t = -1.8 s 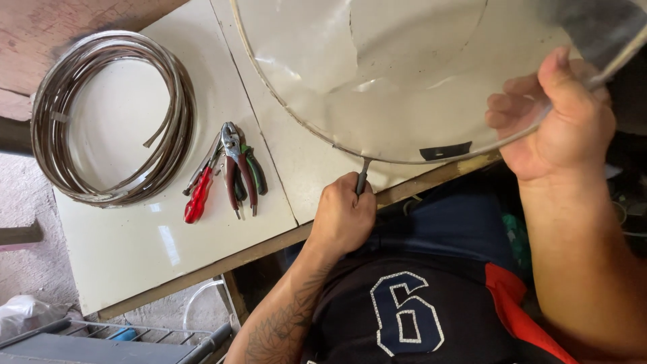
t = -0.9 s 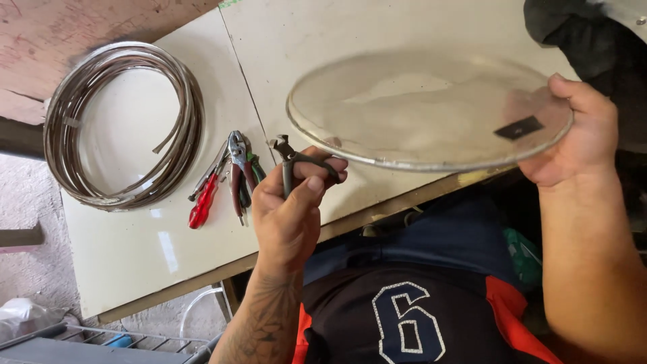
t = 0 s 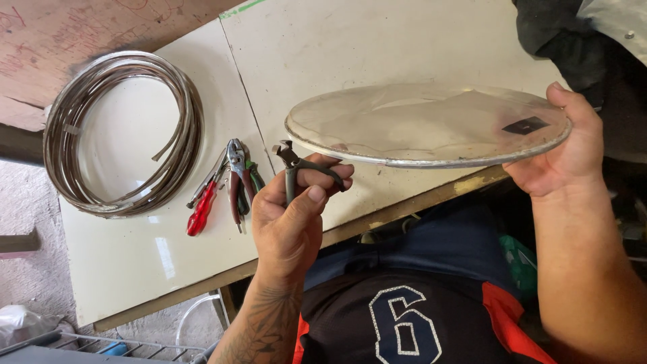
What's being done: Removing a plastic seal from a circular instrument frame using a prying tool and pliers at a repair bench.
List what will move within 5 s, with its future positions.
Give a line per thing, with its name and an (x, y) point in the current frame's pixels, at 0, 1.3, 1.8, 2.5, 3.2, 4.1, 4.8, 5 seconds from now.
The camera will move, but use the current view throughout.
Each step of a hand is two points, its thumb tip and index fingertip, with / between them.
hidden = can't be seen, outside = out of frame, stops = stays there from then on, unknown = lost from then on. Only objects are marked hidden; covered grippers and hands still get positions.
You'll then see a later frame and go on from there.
clear plastic drumhead with metal rim: (428, 124) (411, 121) (461, 74) (469, 72) (456, 74) (454, 73) (461, 73) (454, 73)
dark-handled end-cutting pliers: (299, 170) (331, 239) (368, 232) (384, 206) stops
left hand: (321, 194)/(330, 192) (347, 249)/(340, 260) (369, 249)/(384, 242) (381, 232)/(402, 213) (389, 217)/(389, 229) (393, 215)/(384, 229) (384, 225)/(398, 225) (388, 221)/(390, 229)
right hand: (552, 86)/(540, 98) (472, 133)/(473, 134) (554, 124)/(551, 112) (600, 125)/(590, 114) (575, 140)/(564, 128) (570, 121)/(561, 109) (571, 132)/(564, 119) (565, 133)/(558, 121)

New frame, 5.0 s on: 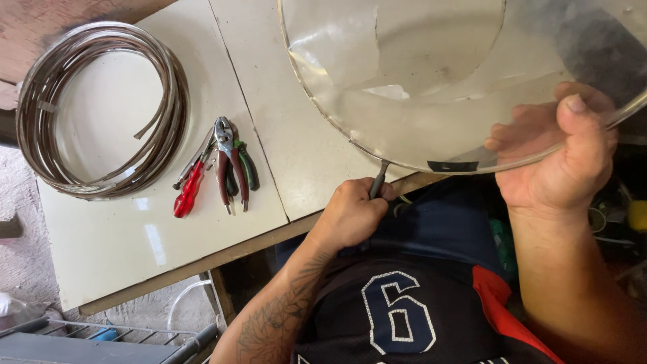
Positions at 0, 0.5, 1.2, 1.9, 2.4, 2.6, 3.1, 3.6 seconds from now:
clear plastic drumhead with metal rim: (453, 42) (442, 48) (452, 45) (443, 44) (442, 38) (443, 38) (442, 41) (401, 101)
dark-handled end-cutting pliers: (377, 183) (371, 181) (376, 185) (375, 181) (373, 183) (375, 183) (364, 183) (343, 215)
left hand: (382, 200)/(383, 208) (385, 189)/(370, 203) (377, 207)/(393, 202) (391, 189)/(373, 207) (389, 189)/(366, 206) (384, 190)/(370, 206) (370, 195)/(360, 209) (344, 227)/(338, 238)
right hand: (565, 105)/(558, 92) (544, 114)/(537, 100) (566, 103)/(555, 88) (547, 120)/(538, 105) (552, 93)/(542, 82) (555, 93)/(543, 82) (609, 62)/(581, 42) (495, 80)/(494, 102)

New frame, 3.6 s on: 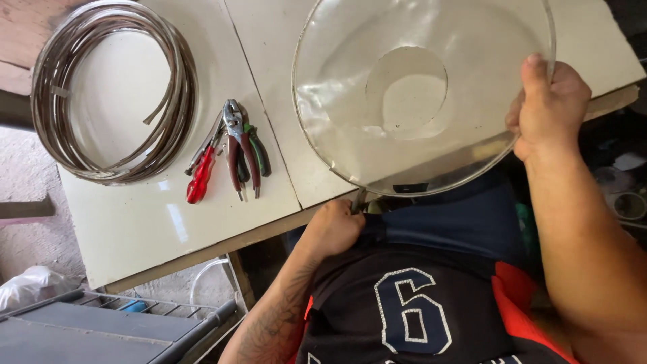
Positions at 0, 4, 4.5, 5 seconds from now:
clear plastic drumhead with metal rim: (423, 79) hidden hidden (525, 21)
dark-handled end-cutting pliers: (357, 204) (376, 151) (374, 156) (372, 156)
left hand: (358, 216)/(352, 227) (367, 181)/(387, 165) (365, 181)/(378, 172) (369, 171)/(367, 185)

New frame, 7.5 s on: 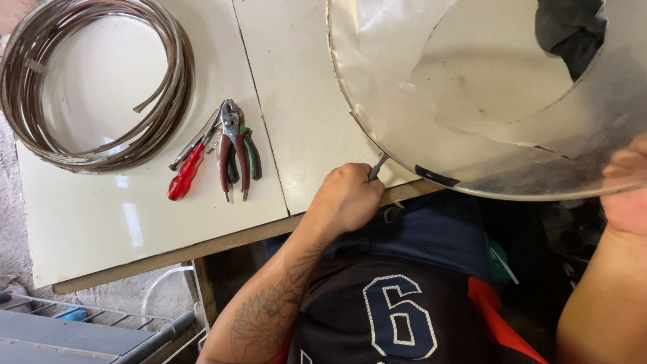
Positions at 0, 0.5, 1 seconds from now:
right hand: outside outside (645, 122)/outside

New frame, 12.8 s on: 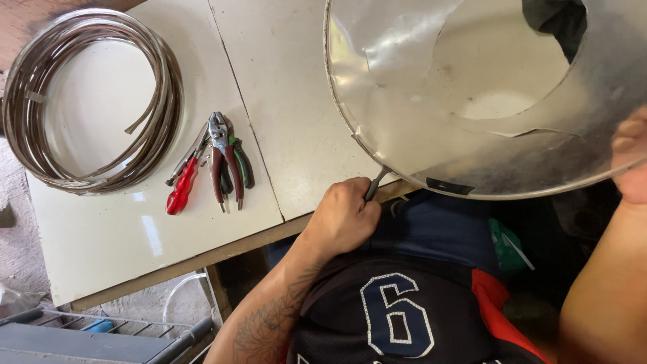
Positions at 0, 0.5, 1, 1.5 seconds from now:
clear plastic drumhead with metal rim: (500, 61) (503, 57) (505, 53) (487, 56)
left hand: (366, 204)/(356, 211) (367, 208)/(368, 212) (375, 205)/(372, 214) (371, 195)/(365, 207)

